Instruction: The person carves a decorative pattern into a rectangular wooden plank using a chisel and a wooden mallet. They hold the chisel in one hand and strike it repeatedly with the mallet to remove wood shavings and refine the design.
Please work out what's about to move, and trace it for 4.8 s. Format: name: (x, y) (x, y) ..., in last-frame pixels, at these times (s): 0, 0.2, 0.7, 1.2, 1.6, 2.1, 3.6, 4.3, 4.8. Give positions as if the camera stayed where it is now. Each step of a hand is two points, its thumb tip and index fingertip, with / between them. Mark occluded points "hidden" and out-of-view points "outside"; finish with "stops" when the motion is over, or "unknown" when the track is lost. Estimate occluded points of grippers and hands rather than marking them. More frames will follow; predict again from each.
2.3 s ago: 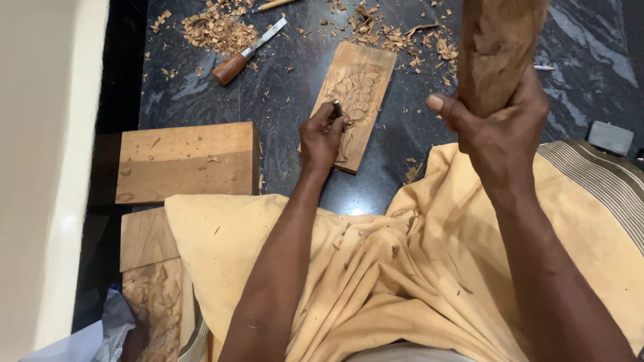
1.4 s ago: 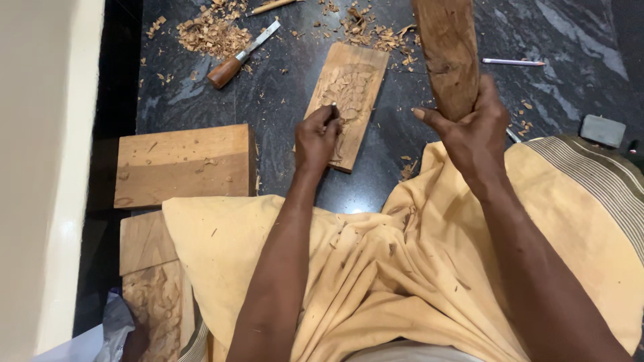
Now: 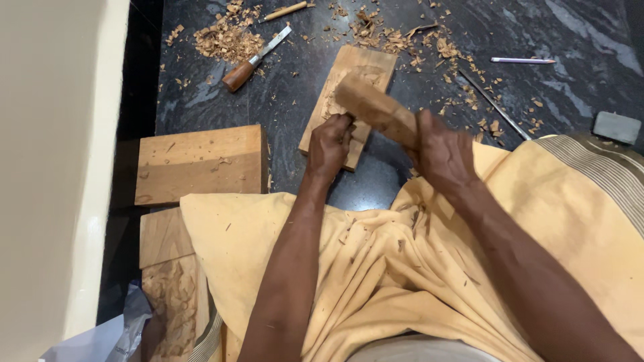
wooden block mallet: (380, 111) (423, 76) (431, 65) (380, 109) (421, 69) (424, 67) (421, 74) (424, 75) (379, 105)
small metal carving chisel: (348, 122) (325, 121) (333, 119) (347, 123) (323, 125) (340, 123) (308, 125) (330, 129) (336, 132)
left hand: (349, 129)/(353, 114) (329, 119)/(329, 114) (339, 127)/(338, 124) (346, 130)/(347, 117) (327, 125)/(327, 119) (344, 131)/(341, 117) (312, 122)/(313, 119) (339, 134)/(338, 132) (341, 135)/(339, 131)
right hand: (408, 142)/(424, 126) (415, 133)/(448, 111) (420, 118)/(458, 92) (401, 147)/(419, 126) (415, 127)/(450, 100) (404, 118)/(448, 96) (409, 129)/(442, 106) (412, 124)/(448, 100) (396, 146)/(421, 118)

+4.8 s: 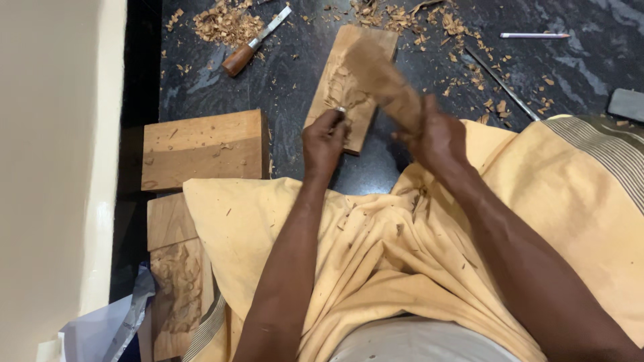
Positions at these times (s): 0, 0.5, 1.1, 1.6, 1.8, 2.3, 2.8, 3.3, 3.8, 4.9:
wooden block mallet: (385, 84) (409, 74) (412, 75) (403, 80) (384, 72) (380, 68) (443, 54) (437, 53) (364, 94) (419, 76)
small metal carving chisel: (340, 114) (303, 115) (321, 122) (319, 113) (309, 106) (311, 112) (335, 112) (338, 117) stops
narrow plank with carved tree pattern: (350, 88) (350, 88) (350, 88) (350, 88) (343, 91) (336, 89) stops
left hand: (345, 116)/(344, 113) (303, 111)/(302, 110) (323, 117)/(322, 114) (326, 112)/(329, 113) (314, 110)/(315, 113) (318, 115)/(321, 116) (344, 116)/(344, 118) (348, 121)/(346, 117) (347, 126)/(347, 124) (348, 126)/(349, 124)
right hand: (403, 128)/(430, 98) (398, 129)/(423, 108) (400, 129)/(424, 107) (391, 133)/(414, 113) (365, 122)/(390, 105) (367, 119)/(391, 94) (416, 120)/(436, 99) (412, 115)/(440, 92) (392, 141)/(404, 110) (419, 138)/(448, 104)

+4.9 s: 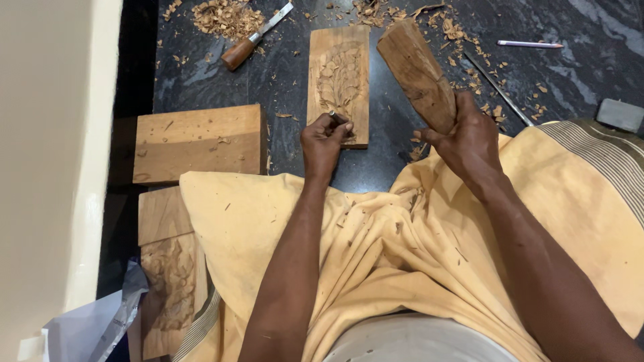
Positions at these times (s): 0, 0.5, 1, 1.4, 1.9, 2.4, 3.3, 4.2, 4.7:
wooden block mallet: (419, 77) (418, 78) (365, 118) (407, 92) (442, 73) (443, 74) (446, 73) (401, 101) (446, 64)
small metal carving chisel: (337, 120) (341, 120) (352, 126) (361, 130) (351, 100) (331, 79) (357, 105) (366, 108) (348, 97)
left hand: (347, 124)/(348, 122) (350, 125)/(351, 122) (353, 131)/(352, 127) (361, 131)/(360, 127) (356, 107)/(356, 107) (336, 75)/(338, 73) (362, 110)/(359, 111) (363, 121)/(364, 115) (352, 103)/(350, 100)
right hand: (417, 136)/(445, 104) (418, 137)/(445, 108) (400, 137)/(414, 112) (412, 144)/(436, 114) (422, 133)/(448, 113) (420, 131)/(446, 110) (424, 128)/(445, 116) (427, 132)/(438, 116) (427, 122)/(458, 106)

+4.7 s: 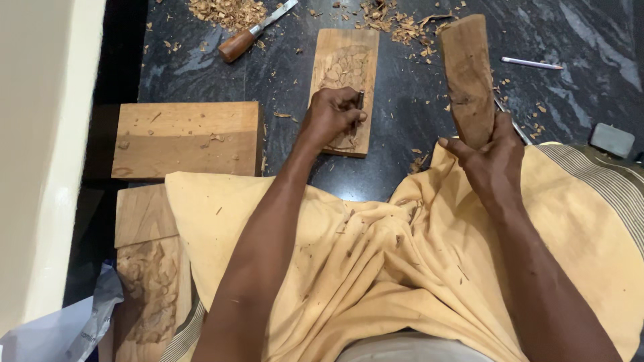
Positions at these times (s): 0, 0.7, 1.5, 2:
wooden block mallet: (469, 81) (511, 65) (441, 97) (439, 99)
small metal carving chisel: (359, 105) (366, 105) (372, 117) (355, 114)
left hand: (363, 112)/(361, 109) (365, 117)/(368, 109) (365, 127)/(371, 120) (342, 121)/(348, 117)
right hand: (444, 140)/(477, 126) (457, 118)/(499, 102) (418, 148)/(453, 128) (417, 156)/(444, 139)

